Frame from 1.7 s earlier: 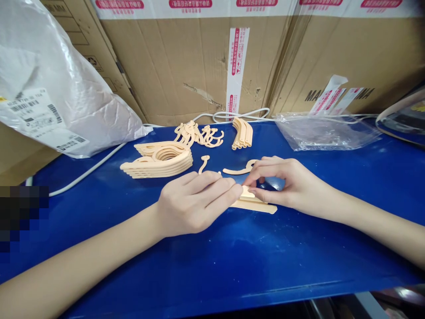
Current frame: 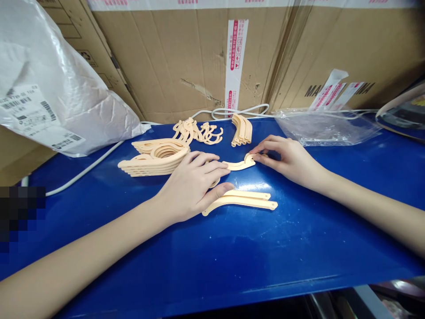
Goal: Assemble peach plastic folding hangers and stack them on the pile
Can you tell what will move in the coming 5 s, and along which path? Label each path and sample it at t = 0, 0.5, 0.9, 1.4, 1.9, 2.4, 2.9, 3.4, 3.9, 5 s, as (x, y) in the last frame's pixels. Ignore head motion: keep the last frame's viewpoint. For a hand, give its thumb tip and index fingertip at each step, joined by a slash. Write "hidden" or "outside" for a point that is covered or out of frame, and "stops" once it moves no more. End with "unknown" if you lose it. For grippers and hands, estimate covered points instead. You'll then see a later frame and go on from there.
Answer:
peach plastic hanger hook: hidden hidden (207, 161) (208, 163) (209, 162) (211, 148) (236, 175) (264, 148) (255, 161) (255, 164)
long peach hanger arm: (238, 201) (238, 201) (238, 201) (238, 201) (238, 201) (238, 201) (238, 201) (238, 201) (238, 201) (249, 205)
short peach hanger extension: (242, 166) (240, 164) (240, 164) (237, 167) (237, 167) (240, 166) (234, 169) stops
left hand: (232, 185)/(231, 175) (219, 173)/(217, 176) (214, 181)/(207, 186) (209, 184)/(205, 187) (205, 181)/(202, 186) (216, 172)/(210, 177) (236, 205)/(236, 201) (239, 214)/(228, 214) (235, 214)/(225, 211) (235, 208)/(230, 204)
right hand: (254, 158)/(249, 157) (254, 156)/(250, 153) (255, 156)/(250, 156) (252, 162)/(246, 161) (249, 171)/(243, 162) (253, 162)/(245, 149) (252, 176)/(248, 173) (253, 166)/(255, 166) (246, 179)/(249, 186) (245, 181)/(248, 185)

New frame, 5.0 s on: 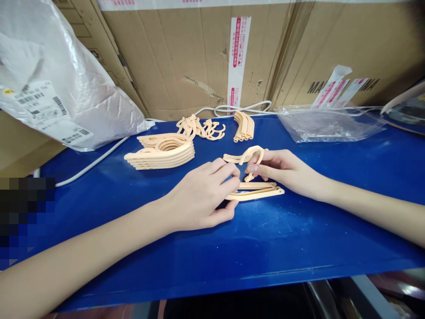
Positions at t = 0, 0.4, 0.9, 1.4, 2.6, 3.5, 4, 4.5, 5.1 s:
peach plastic hanger hook: (256, 156) (256, 156) (255, 153) (255, 152) (260, 145) (255, 149) (255, 150) (259, 150) (261, 150)
long peach hanger arm: (251, 196) (247, 190) (246, 187) (245, 249) (231, 173) (234, 178) stops
left hand: (236, 199)/(232, 195) (244, 195)/(242, 191) (242, 196)/(243, 176) (249, 229)/(268, 224) (235, 178)/(231, 177) (239, 184)/(232, 180) stops
right hand: (247, 172)/(250, 177) (248, 170)/(247, 176) (248, 170)/(249, 176) (248, 167)/(247, 173) (255, 155)/(247, 137) (253, 158)/(243, 135) (252, 162)/(248, 140) (253, 165)/(252, 139) (254, 165)/(257, 139)

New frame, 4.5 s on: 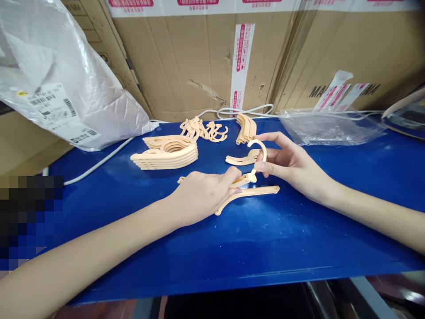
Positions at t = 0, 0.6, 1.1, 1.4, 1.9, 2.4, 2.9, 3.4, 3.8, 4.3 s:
long peach hanger arm: (236, 183) (237, 182) (237, 183) (238, 183) (238, 182) (232, 174) (228, 175) (230, 179) (232, 179) (237, 181)
left hand: (244, 188)/(234, 181) (242, 188)/(232, 182) (245, 191)/(236, 182) (243, 189)/(235, 182) (243, 190)/(234, 182) (234, 176)/(231, 168) (235, 181)/(228, 180) (233, 186)/(224, 189) (234, 186)/(224, 191) (240, 188)/(231, 187)
right hand: (256, 167)/(255, 142) (257, 168)/(260, 143) (255, 168)/(257, 145) (256, 169)/(261, 144) (260, 168)/(260, 141) (256, 173)/(244, 147) (255, 167)/(249, 142) (254, 164)/(248, 142) (256, 161)/(250, 142) (253, 166)/(248, 151)

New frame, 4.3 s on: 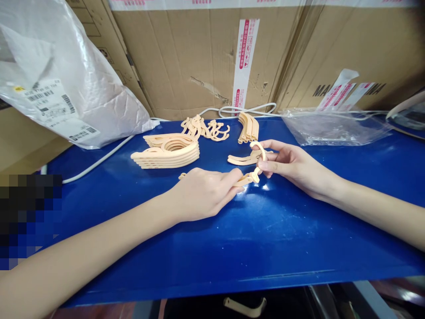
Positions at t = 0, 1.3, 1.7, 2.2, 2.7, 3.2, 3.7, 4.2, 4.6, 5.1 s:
peach plastic hanger hook: (261, 155) (267, 150) (268, 150) (267, 152) (258, 162) (242, 159) (239, 159) (233, 152) (229, 148) (229, 149)
long peach hanger arm: (240, 182) (241, 183) (241, 183) (239, 183) (233, 194) (212, 204) (212, 200) (207, 196) stops
long peach hanger arm: (246, 309) (246, 309) (246, 309) (246, 309) (246, 309) (246, 309) (246, 309) (291, 197) (254, 174) (257, 178)
left hand: (243, 188)/(234, 188) (239, 188)/(229, 187) (240, 189)/(229, 189) (241, 187)/(231, 187) (248, 194)/(246, 197) (240, 186)/(237, 191) (240, 180)/(236, 184) (237, 172)/(238, 176) (235, 168)/(237, 171) (236, 168)/(237, 172)
right hand: (257, 166)/(251, 150) (260, 164)/(252, 131) (262, 165)/(254, 129) (259, 167)/(252, 131) (257, 175)/(246, 147) (281, 200)/(254, 191) unknown

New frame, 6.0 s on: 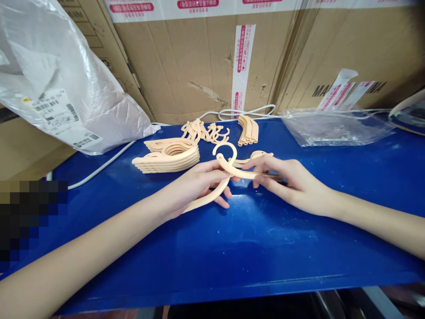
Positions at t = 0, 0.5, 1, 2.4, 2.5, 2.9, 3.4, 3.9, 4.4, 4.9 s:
peach plastic hanger hook: (230, 151) (232, 152) (232, 156) (236, 158) (236, 158) (239, 161) (246, 168) (249, 171) (239, 167) (247, 170)
long peach hanger arm: (205, 199) (206, 200) (206, 199) (204, 205) (203, 205) (205, 205) (205, 206) (208, 207) (216, 210) (242, 187)
long peach hanger arm: (249, 175) (252, 169) (257, 177) (248, 186) (247, 186) (248, 187) (262, 186) (258, 178) (246, 165) (244, 158)
left hand: (236, 174)/(240, 176) (240, 173)/(241, 182) (236, 172)/(240, 176) (239, 179)/(241, 183) (239, 179)/(242, 184) (242, 184)/(246, 189) (247, 193)/(243, 206) (245, 195)/(242, 210) (249, 203)/(245, 206) (249, 197)/(252, 187)
right hand: (259, 179)/(244, 173) (256, 178)/(246, 174) (255, 184)/(247, 180) (252, 195)/(247, 187) (253, 195)/(249, 190) (255, 195)/(254, 194) (252, 195)/(261, 184) (251, 194)/(255, 169) (260, 186)/(243, 186) (267, 174)/(254, 175)

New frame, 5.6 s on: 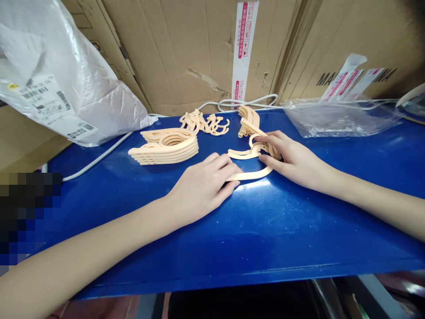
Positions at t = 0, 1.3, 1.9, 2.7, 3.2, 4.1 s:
peach plastic hanger hook: (256, 142) (251, 154) (259, 154) (263, 149) (262, 152) (268, 147)
long peach hanger arm: (249, 175) (253, 180) (255, 183) (257, 172) (255, 180) (261, 174)
long peach hanger arm: (256, 129) (248, 144) (257, 149) (263, 144) (262, 141) (267, 138)
short peach hanger extension: (244, 156) (222, 161) (224, 156) (227, 173) (241, 172) (230, 176)
short peach hanger extension: (243, 152) (225, 154) hidden hidden hidden hidden
left hand: (238, 182)/(239, 179) (239, 187)/(223, 176) (225, 170)/(224, 161) (229, 174)/(237, 172) (233, 175)/(244, 174) (246, 175)/(228, 186)
right hand: (260, 156)/(251, 140) (264, 151)/(250, 152) (257, 187)/(259, 189) (254, 178)/(257, 173) (256, 188)/(244, 179) (258, 182)/(245, 173)

